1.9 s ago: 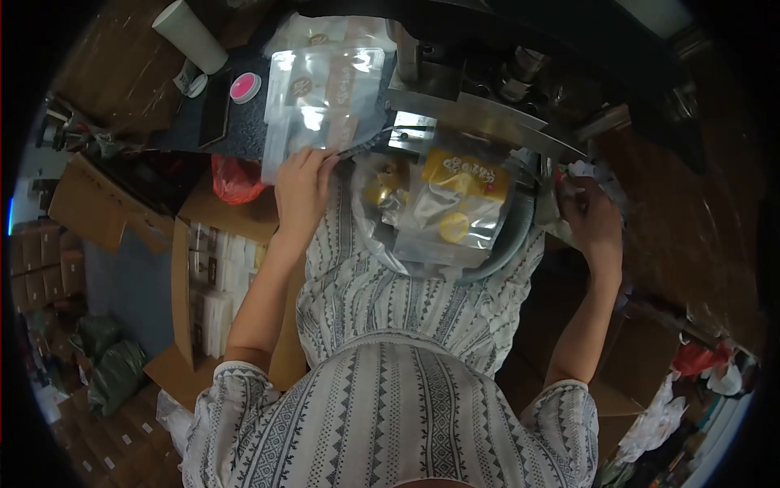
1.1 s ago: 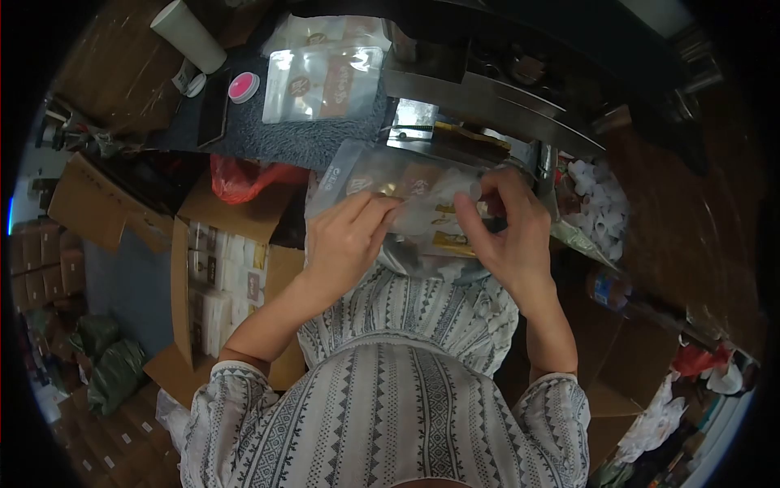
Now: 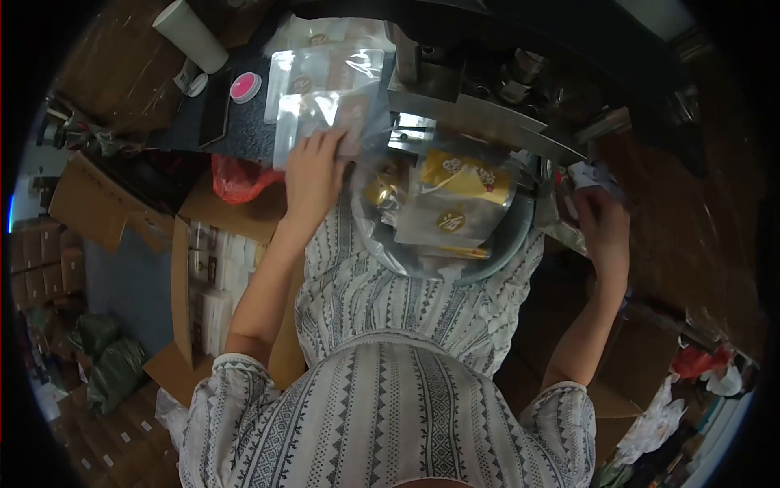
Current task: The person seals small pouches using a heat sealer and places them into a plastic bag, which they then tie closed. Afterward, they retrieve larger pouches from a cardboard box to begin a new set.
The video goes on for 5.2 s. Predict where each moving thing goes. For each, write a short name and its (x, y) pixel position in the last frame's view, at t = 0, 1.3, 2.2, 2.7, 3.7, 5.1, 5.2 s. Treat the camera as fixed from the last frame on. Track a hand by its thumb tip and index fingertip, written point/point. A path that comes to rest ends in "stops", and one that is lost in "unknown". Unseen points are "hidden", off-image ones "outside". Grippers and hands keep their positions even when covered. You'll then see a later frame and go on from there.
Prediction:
clear printed pouch: (329, 124) (458, 204) hidden hidden hidden hidden hidden
clear printed pouch: (324, 71) (326, 97) (454, 206) (454, 198) hidden hidden hidden
clear printed pouch: hidden hidden (322, 82) (328, 118) (453, 211) hidden hidden
clear printed pouch: hidden hidden hidden (320, 76) (320, 76) (391, 200) (426, 214)
left hand: (358, 161)/(349, 130) (374, 157)/(356, 110) (464, 164)/(462, 176) (360, 159)/(351, 128) (454, 172)/(451, 184) (380, 223)/(386, 214) (403, 233)/(410, 223)
right hand: (575, 208)/(575, 200) (574, 203)/(569, 188) (542, 200)/(549, 171) (581, 196)/(585, 188) (532, 203)/(543, 171) (455, 221)/(448, 196) (462, 222)/(457, 198)

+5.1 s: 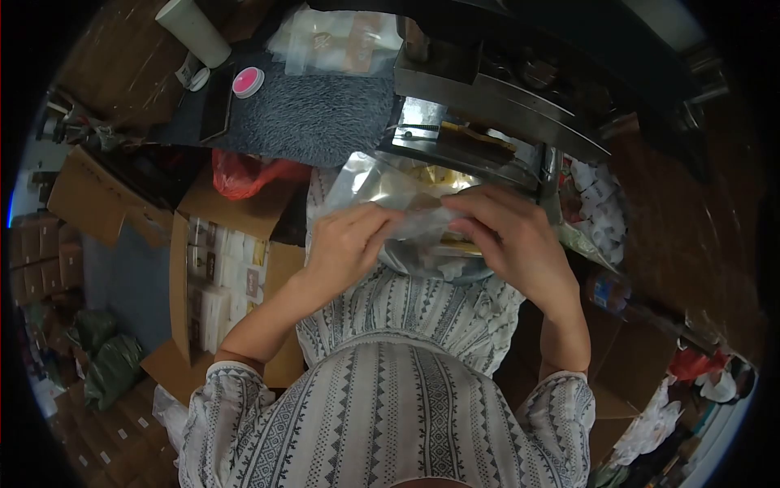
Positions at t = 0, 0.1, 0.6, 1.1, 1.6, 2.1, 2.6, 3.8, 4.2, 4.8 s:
clear printed pouch: (396, 198) (430, 213) (455, 202) (447, 201) hidden hidden hidden hidden hidden hidden
small clear pouch with brown label: hidden hidden (327, 50) (314, 90) (298, 116) (266, 74) (278, 64) hidden hidden hidden
pile of white printed pouches: (341, 37) (341, 37) (341, 37) (341, 37) (341, 37) (337, 19) (332, 13) (349, 22) stops
plastic bag filled with pouches: (429, 238) (429, 238) (429, 238) (429, 238) (429, 238) (429, 238) (429, 238) (416, 219) (417, 219) (411, 265)
left hand: (384, 221)/(391, 212) (407, 231)/(414, 222) (440, 153)/(445, 167) (377, 154)/(351, 108) (330, 154)/(331, 129) (299, 111)/(309, 96) (312, 100)/(323, 81) (360, 205)/(354, 205) (380, 202)/(380, 200) (280, 244)/(285, 256)
right hand: (461, 220)/(454, 195) (467, 221)/(463, 197) (586, 202)/(593, 191) (580, 203)/(581, 190) (549, 197)/(553, 176) (342, 38)/(343, 12) (362, 18)/(361, 2) (469, 212)/(492, 187) (412, 234)/(418, 202) (518, 205)/(532, 190)

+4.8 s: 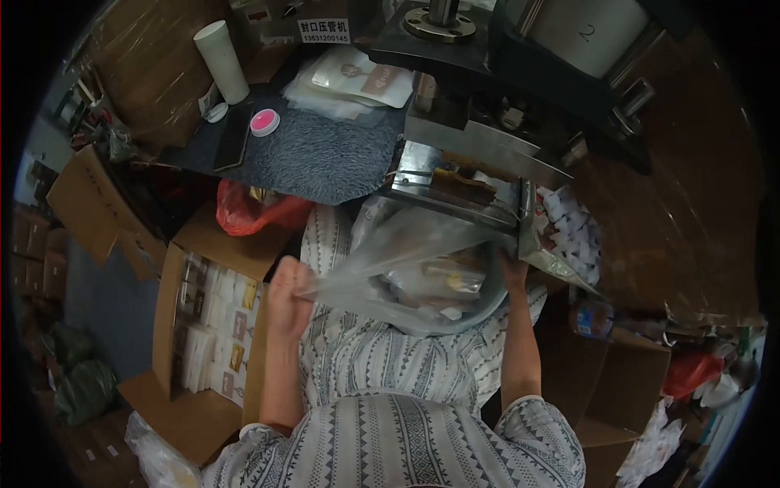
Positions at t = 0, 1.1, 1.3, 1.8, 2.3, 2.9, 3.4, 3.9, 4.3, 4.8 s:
plastic bag filled with pouches: (417, 268) (410, 262) (407, 261) (416, 266) (414, 267) (422, 266) (422, 267) (420, 269) (425, 264) (447, 285)
blue-gray plastic basin: (433, 266) (435, 264) (435, 264) (435, 264) (435, 264) (435, 264) (435, 264) (435, 264) (435, 264) (406, 238)
left hand: (287, 268)/(291, 279) (438, 282)/(429, 241) (434, 282)/(426, 236) (423, 254)/(431, 249) (418, 251)/(430, 231) (440, 260)/(439, 256) (427, 250)/(426, 246) (421, 253)/(425, 246) (429, 275)/(431, 272) (349, 218)/(365, 223)
right hand: (499, 250)/(512, 235) (433, 267)/(434, 264) (427, 262)/(429, 258) (419, 272)/(423, 269) (429, 244)/(420, 244) (441, 250)/(439, 250) (436, 253)/(435, 255) (439, 239)/(434, 242) (426, 280)/(431, 265) (457, 362)/(446, 349)

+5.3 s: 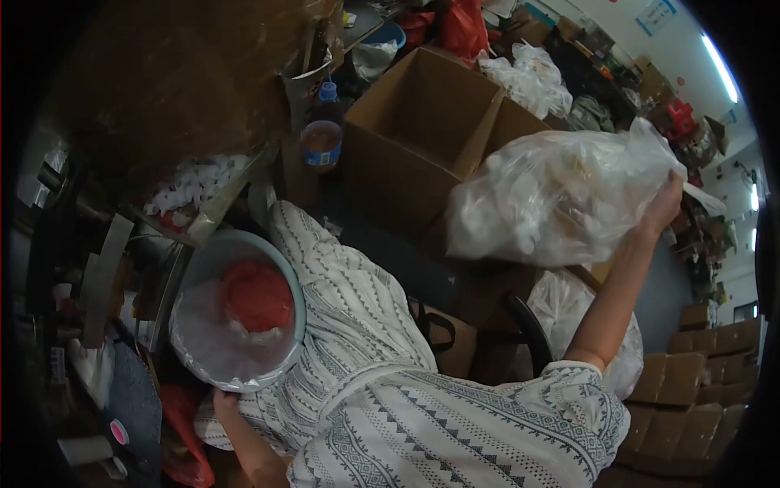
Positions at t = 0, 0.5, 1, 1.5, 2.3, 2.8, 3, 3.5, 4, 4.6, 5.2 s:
empty clear plastic bag: (219, 339) (219, 339) (219, 339) (215, 382) (213, 375) (216, 371) (210, 372) (238, 346) (234, 338) (256, 307) (250, 293)
blue-gray plastic basin: (238, 312) (238, 316) (246, 311) (237, 295) (188, 332) (188, 332) (188, 332) (188, 332) (188, 332) (188, 332) (218, 320)
left hand: (224, 372)/(231, 364) (240, 368)/(246, 362) (220, 381)/(217, 382) (200, 417)/(206, 415) (207, 393)/(213, 382) (203, 402)/(204, 392) (208, 393)/(212, 385) (203, 444)/(202, 442) (217, 429)/(210, 416) (264, 395)/(233, 392) (182, 351)/(172, 360)
right hand: (668, 166)/(657, 155) (448, 155)/(452, 145) (239, 248)/(233, 226) (236, 225)/(228, 209) (207, 379)/(211, 376) (212, 366)/(213, 363) (198, 383)/(195, 376) (244, 208)/(246, 217) (217, 323)/(200, 311) (300, 293)/(278, 279) (230, 235)/(225, 227)

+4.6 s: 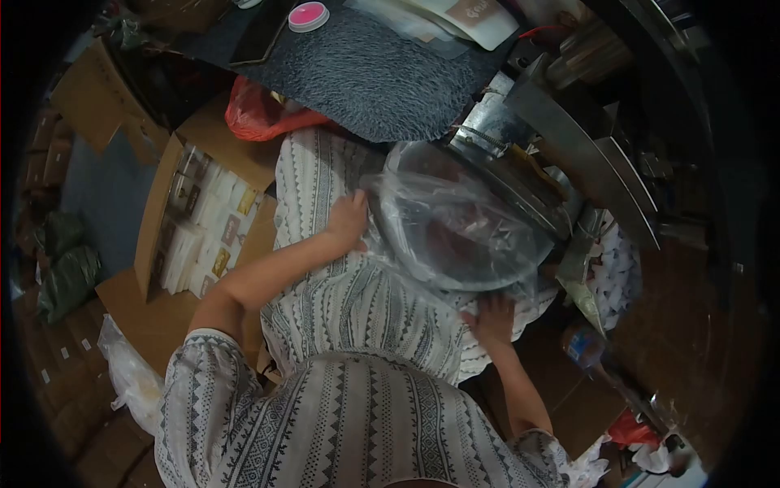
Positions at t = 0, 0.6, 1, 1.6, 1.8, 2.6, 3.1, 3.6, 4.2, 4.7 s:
empty clear plastic bag: (453, 234) (464, 221) (467, 228) (487, 224) stops
blue-gray plastic basin: (467, 222) (459, 218) (456, 216) (458, 219) (456, 215) (452, 202) (456, 207) stops
bundle of large frosted pouches: hidden hidden hidden (237, 236) (237, 236) (237, 236) (237, 236) (237, 236) (230, 232) (223, 211)
open cardboard box of pouches: (205, 224) (205, 224) (205, 224) (205, 224) (205, 224) (230, 228) (221, 226) (216, 222) (202, 230) (202, 230)
left hand: (358, 239)/(362, 197) (425, 147)/(411, 122) (431, 123)/(429, 106) (288, 176)/(306, 186) (205, 240)/(205, 240) (190, 245)/(192, 233) (180, 248)/(185, 229) (176, 255)/(188, 237) (246, 216)/(215, 205) (248, 233)/(237, 215)
right hand: (467, 312)/(485, 291) (533, 222)/(541, 214) (551, 187)/(558, 180) (548, 263)/(557, 256) (519, 288)/(522, 282) (485, 265)/(491, 267) (482, 280)/(487, 279) (484, 285)/(488, 283) (491, 274)/(494, 273) (485, 274)/(485, 271)

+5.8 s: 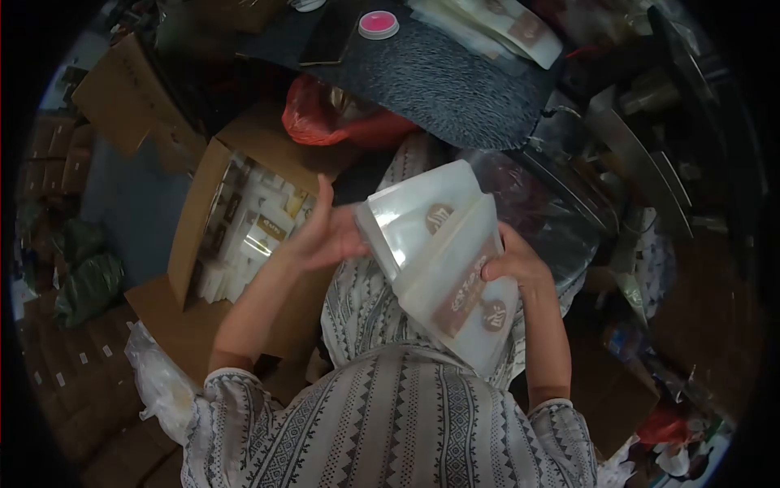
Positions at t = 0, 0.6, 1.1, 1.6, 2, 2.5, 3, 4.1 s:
bundle of large frosted pouches: (445, 262) (449, 251) (453, 247) (439, 162) (450, 150) (472, 236) (463, 279) (420, 225)
yellow rubber band: hidden hidden (481, 192) (457, 178) (465, 157) (427, 242) (445, 294) (638, 328)
left hand: (320, 172)/(395, 204) (410, 203)/(404, 182) (440, 341)/(391, 299) (431, 306)/(413, 241) (448, 279)/(414, 215) (355, 252)/(398, 212) (382, 274)/(420, 210) (393, 295)/(392, 229)
right hand: (479, 273)/(458, 214) (496, 278)/(480, 264) (466, 214)/(418, 200) (492, 205)/(468, 188) (485, 189)/(483, 175) (513, 257)/(497, 227) (520, 281)/(505, 245) (634, 332)/(638, 334)

